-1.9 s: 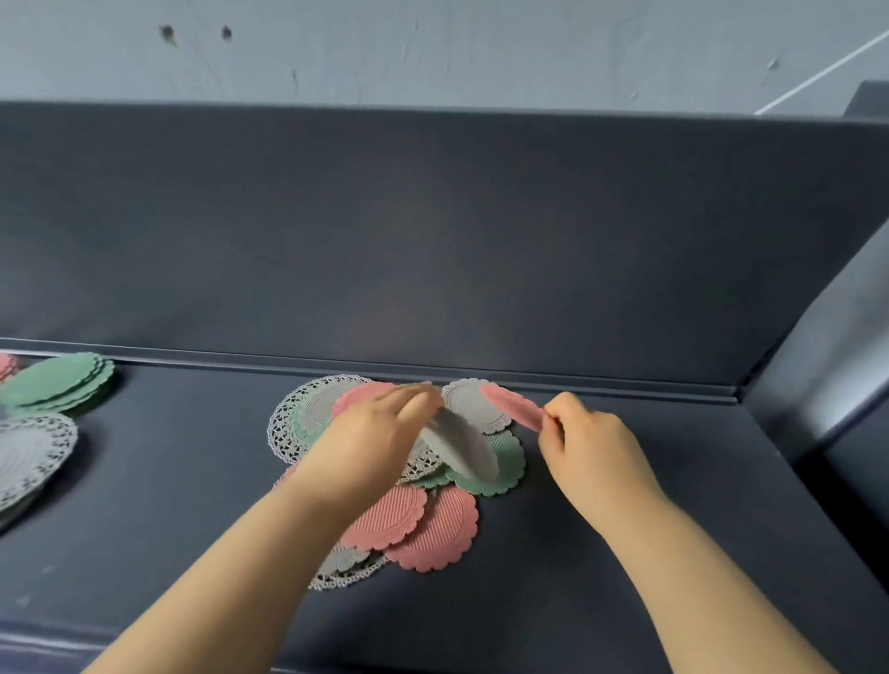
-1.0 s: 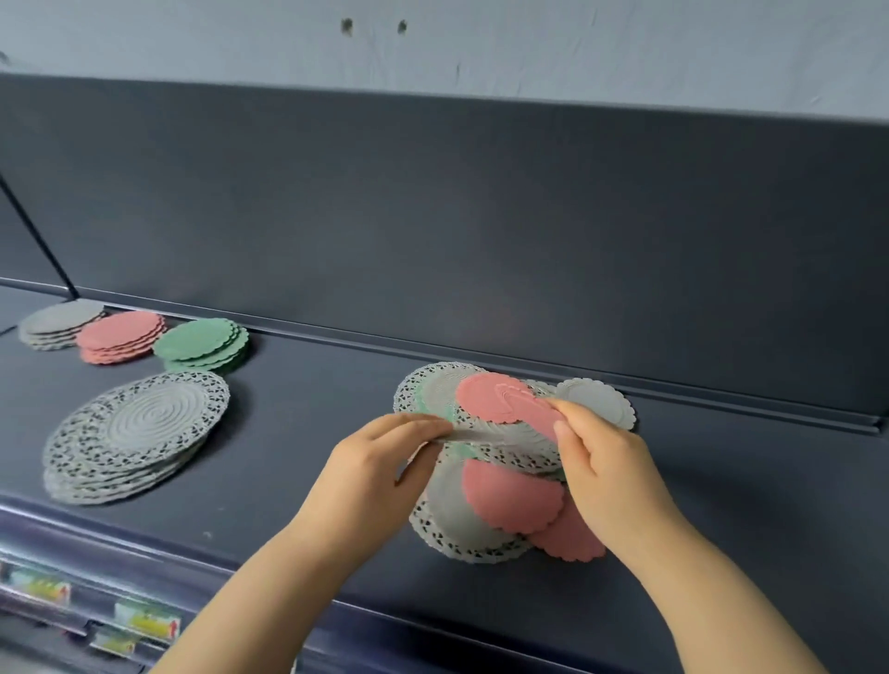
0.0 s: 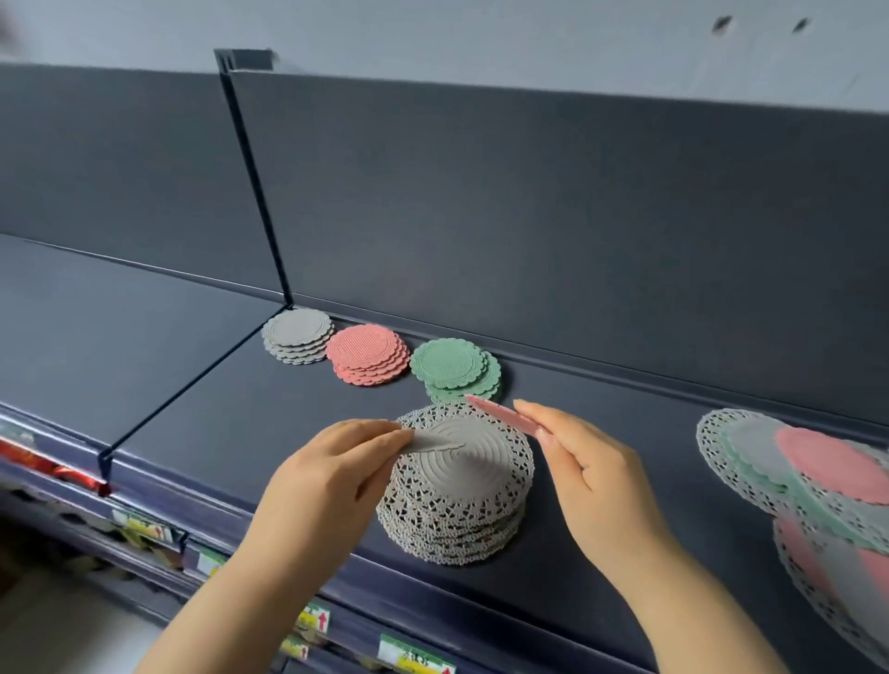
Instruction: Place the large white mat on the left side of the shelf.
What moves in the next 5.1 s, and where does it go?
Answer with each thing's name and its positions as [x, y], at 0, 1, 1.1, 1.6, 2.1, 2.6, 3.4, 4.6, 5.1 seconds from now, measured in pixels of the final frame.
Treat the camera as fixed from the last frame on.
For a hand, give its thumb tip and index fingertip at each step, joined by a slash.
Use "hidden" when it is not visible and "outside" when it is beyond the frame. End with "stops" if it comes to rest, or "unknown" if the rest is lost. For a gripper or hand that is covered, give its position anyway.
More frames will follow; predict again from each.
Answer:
small gray scalloped coaster: [426, 443] [288, 312] [298, 320] [310, 326] [299, 322] stops
small pink scalloped coaster: [504, 416] [368, 340] [374, 348] [373, 352] [357, 343] stops
large gray-white lace mat: [854, 496] [854, 496] [854, 496] [854, 496] [854, 496] [854, 496] [854, 496] [854, 496] outside
left hand: [398, 452]/[412, 437] [239, 295]/[266, 294] [250, 306]/[277, 302] [277, 333]/[288, 345] [271, 342]/[292, 354] [368, 432]/[390, 414] [439, 522]/[456, 489] outside/[888, 586] outside
right hand: [537, 432]/[513, 399] [340, 341]/[322, 327] [345, 348]/[336, 331] [327, 354]/[335, 333] [304, 339]/[321, 309] [403, 420]/[414, 367] [505, 529]/[512, 468] outside outside

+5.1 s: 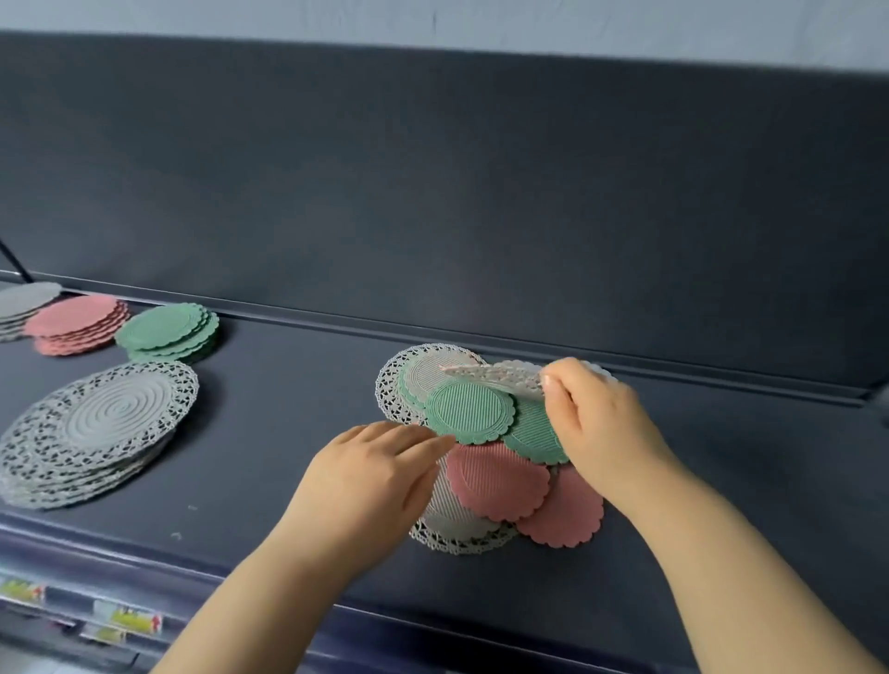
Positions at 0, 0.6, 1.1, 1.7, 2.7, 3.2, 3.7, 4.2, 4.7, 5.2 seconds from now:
large gray-white lace mat: [511, 377] [588, 319] [542, 403] [559, 367] [122, 408] [103, 408] [116, 411] stops
small pink scalloped coaster: [485, 386] [485, 386] [486, 406] [458, 406] outside [11, 385] [21, 379] [9, 290] [92, 311] [93, 310]
left hand: [436, 464]/[450, 450] [474, 434]/[479, 422] [485, 453]/[483, 445] [394, 417]/[440, 382] outside outside outside outside [25, 327]/[61, 329] [3, 378]/[53, 366]
right hand: [548, 377]/[541, 390] [643, 312]/[636, 310] [566, 431]/[547, 405] [591, 394]/[574, 370] [105, 462]/[71, 425] [19, 457]/[61, 451] [81, 419]/[82, 408] [6, 367]/[18, 361] [17, 354]/[36, 342] [10, 376]/[34, 332]

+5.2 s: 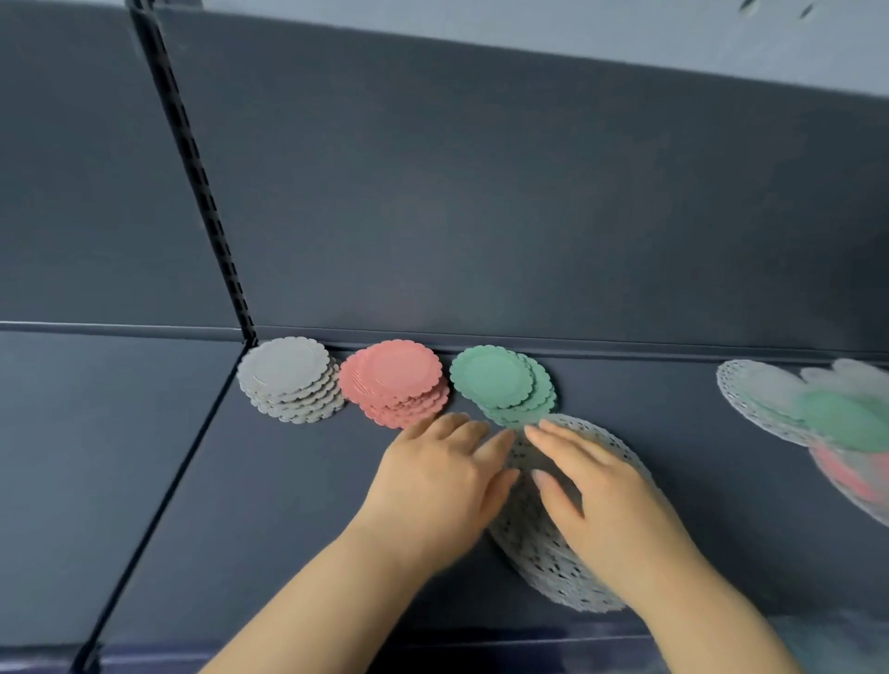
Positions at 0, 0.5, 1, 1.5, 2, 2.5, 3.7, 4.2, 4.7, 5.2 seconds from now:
small green ribbed coaster: [840, 418] [840, 418] [840, 418] [840, 418] [840, 418] [842, 409] [830, 448] [676, 514] [638, 456] [528, 385]
small green ribbed coaster: outside outside outside outside outside outside outside [741, 473] [685, 429] [614, 391]
left hand: [506, 469]/[497, 443] [852, 622]/[789, 561] [841, 541]/[788, 494] [878, 490]/[837, 456] outside outside/[870, 432] outside/[862, 434] [714, 545]/[688, 508] [656, 472]/[642, 449] [514, 395]/[531, 372]
right hand: [534, 465]/[519, 409] outside/[878, 539] outside outside outside outside outside [810, 490]/[782, 477] [746, 437]/[722, 426] [655, 393]/[653, 385]

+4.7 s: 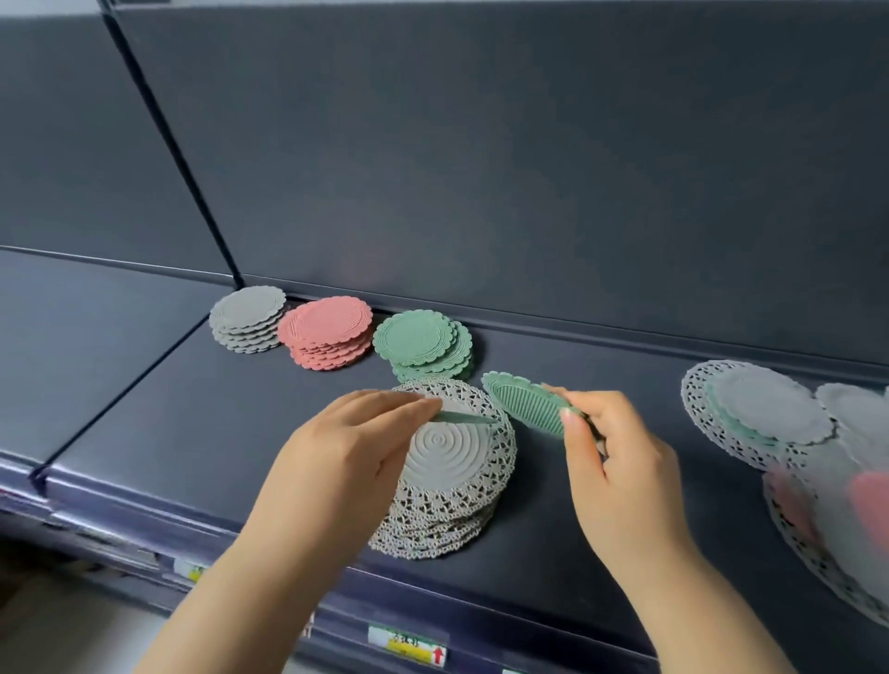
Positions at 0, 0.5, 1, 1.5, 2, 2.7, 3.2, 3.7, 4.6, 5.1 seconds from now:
small green ribbed coaster: [458, 418] [397, 340] [419, 338] hidden hidden hidden hidden hidden hidden hidden
small green ribbed coaster: [532, 404] [478, 356] [470, 367] [405, 331] stops
pink ribbed scalloped coaster: [874, 507] [874, 507] [874, 507] [874, 507] [874, 507] [874, 507] [874, 507] [874, 507] [874, 507] outside
left hand: [410, 421]/[433, 404] [347, 340]/[375, 322] [390, 355]/[413, 358] [288, 311]/[314, 312] [259, 326]/[293, 325] [390, 487]/[418, 454] outside/[653, 618] [681, 512]/[671, 475] outside outside/[869, 499]
right hand: [567, 417]/[551, 402] [501, 360]/[485, 349] [473, 376]/[470, 363] [382, 340]/[383, 330] [323, 349]/[343, 322] [440, 509]/[460, 432] outside/[771, 635] [832, 585]/[827, 509] outside outside

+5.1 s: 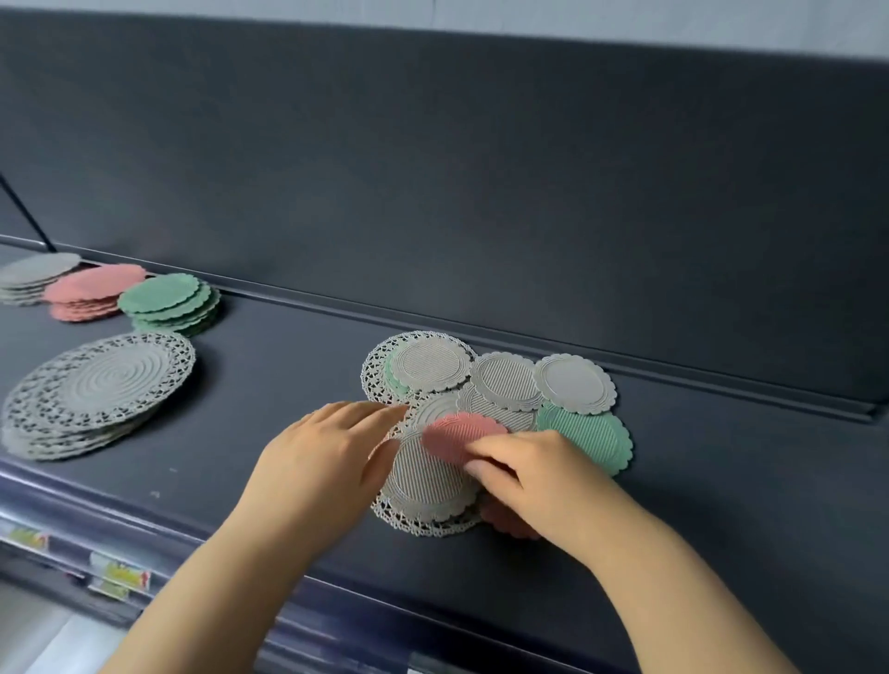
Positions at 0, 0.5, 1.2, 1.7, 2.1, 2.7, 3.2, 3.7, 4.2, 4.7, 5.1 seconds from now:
pink ribbed scalloped coaster: [464, 438] [519, 398] [511, 365] [184, 354] [122, 362] [88, 246] [112, 283] [108, 285] [113, 279] stops
small gray scalloped coaster: [431, 363] [438, 364] [419, 358] [72, 354] [9, 350] outside [3, 244] [40, 265] stops
left hand: [394, 443]/[405, 422] [459, 385]/[446, 359] [349, 386]/[415, 340] outside/[44, 345] outside outside outside outside/[54, 278] outside/[10, 290] [30, 497]/[89, 481] [172, 491]/[216, 477]
right hand: [464, 460]/[458, 437] [544, 436]/[548, 427] [534, 376]/[517, 389] [166, 368]/[144, 347] [83, 377]/[61, 349] [64, 236]/[63, 218] [41, 297]/[102, 264] [29, 284]/[94, 258] outside/[48, 266] [101, 539]/[175, 466] [220, 551]/[269, 501]

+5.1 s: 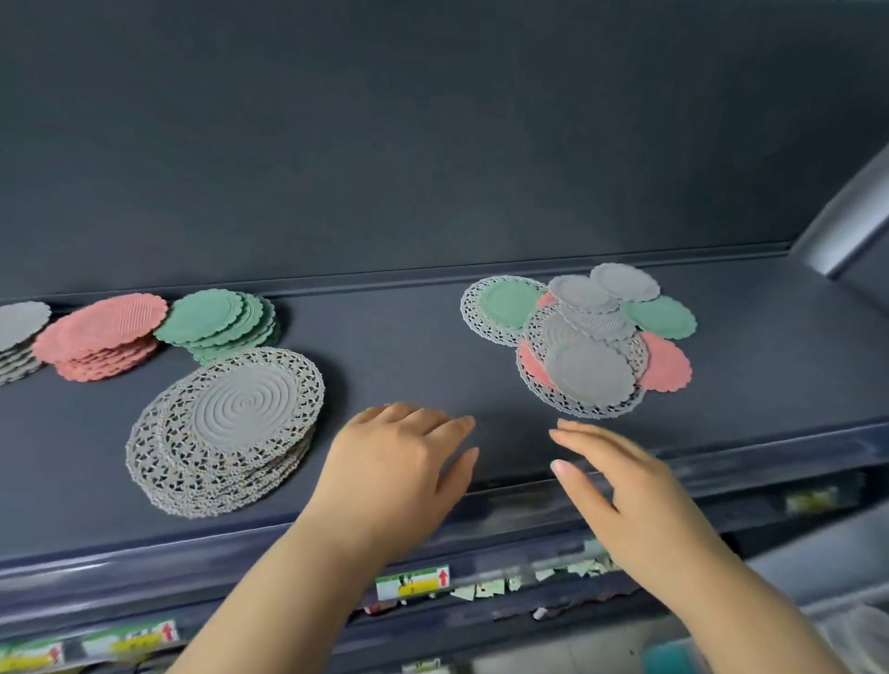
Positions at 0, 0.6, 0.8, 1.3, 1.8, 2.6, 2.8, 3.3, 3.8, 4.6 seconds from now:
small gray ribbed coaster: [581, 293] [581, 293] [581, 293] [581, 293] [609, 285] [658, 307] [664, 303] [583, 308] [338, 397] [271, 343]
small gray ribbed coaster: [600, 321] [600, 321] [600, 321] [600, 321] [600, 321] [604, 309] [620, 301] [542, 335] [262, 449] [176, 373]
left hand: [467, 447]/[463, 434] [553, 354]/[549, 355] [588, 352]/[578, 355] [621, 378]/[603, 380] [610, 362]/[601, 357] [590, 334]/[598, 305] [604, 322]/[616, 295] [545, 352]/[529, 339] [266, 471]/[259, 445] [172, 388]/[177, 380]
right hand: [552, 466]/[536, 425] [608, 354]/[586, 334] [656, 347]/[628, 322] [607, 299]/[584, 287] [685, 266]/[636, 282] [695, 318]/[688, 318] [699, 312]/[697, 313] [625, 321]/[623, 308] [387, 398]/[373, 390] [291, 314]/[290, 313]

